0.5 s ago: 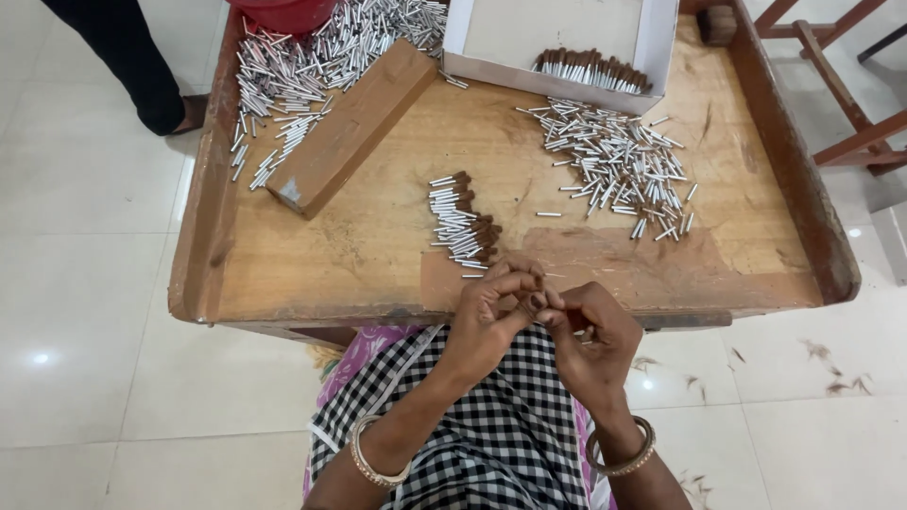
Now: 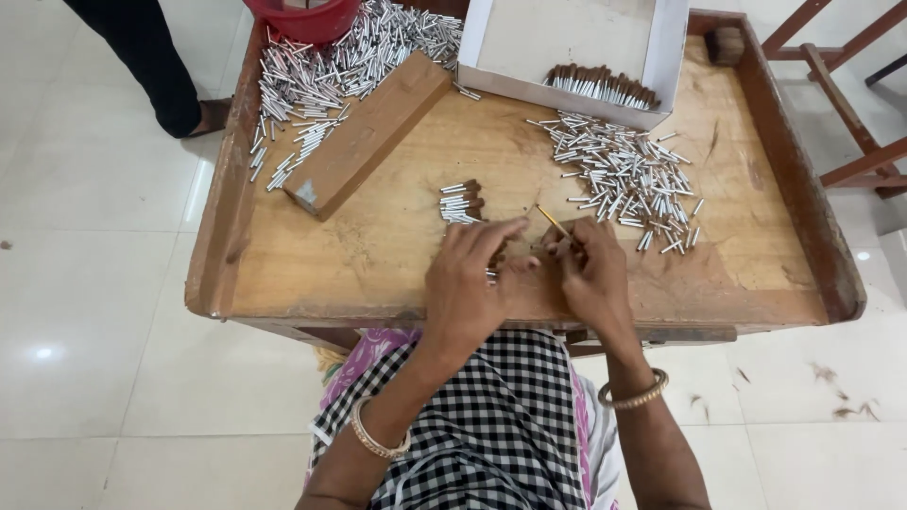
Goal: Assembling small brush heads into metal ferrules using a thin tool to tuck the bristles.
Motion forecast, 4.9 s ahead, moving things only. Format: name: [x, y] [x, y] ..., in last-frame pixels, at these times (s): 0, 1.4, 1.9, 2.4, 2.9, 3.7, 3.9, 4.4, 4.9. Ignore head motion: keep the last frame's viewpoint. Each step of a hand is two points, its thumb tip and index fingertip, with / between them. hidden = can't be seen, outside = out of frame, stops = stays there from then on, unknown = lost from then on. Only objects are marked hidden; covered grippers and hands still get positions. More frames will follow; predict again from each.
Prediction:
thin yellow-tipped tool: [561, 229] [573, 289] [581, 244] [588, 208] [566, 243] [584, 284] [580, 289] [562, 297] [625, 330]
silver ferrule with brown bristles: hidden [538, 273] [540, 284] [491, 283] hidden hidden hidden hidden hidden
silver ferrule with brown bristles: hidden hidden hidden hidden [555, 248] [523, 261] [528, 269] [524, 274] [554, 309]
left hand: [507, 253]/[517, 219] [527, 278]/[535, 261] [542, 300]/[552, 295] [471, 247]/[483, 229] [538, 274]/[543, 245] [532, 268]/[531, 260] [537, 275]/[536, 268] [534, 280]/[537, 274] [543, 319]/[556, 304]
right hand: [562, 246]/[553, 243] [581, 298]/[573, 284] [590, 296]/[574, 272] [597, 215]/[594, 192] [584, 259]/[575, 239] [596, 286]/[584, 276] [596, 296]/[579, 283] [565, 296]/[553, 287] [572, 299]/[567, 303]

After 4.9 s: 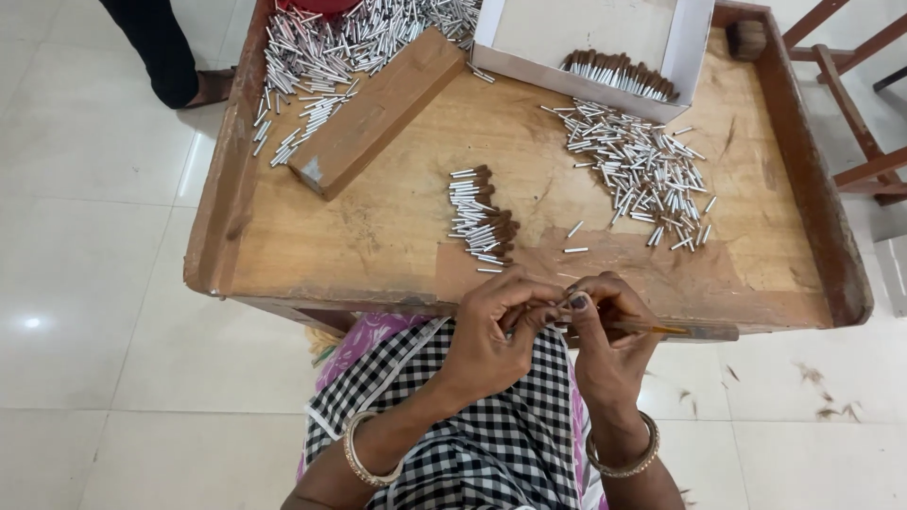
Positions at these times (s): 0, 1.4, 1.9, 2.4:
thin yellow-tipped tool: [632, 326] [586, 282] [573, 284] [621, 305]
silver ferrule with brown bristles: [575, 249] [529, 267] [533, 263] [559, 282]
left hand: [549, 312]/[564, 298] [536, 268]/[534, 263] [537, 273]/[540, 260] [551, 304]/[562, 290]
right hand: [580, 293]/[574, 297] [591, 287]/[585, 276] [574, 289]/[566, 283] [589, 285]/[570, 281]

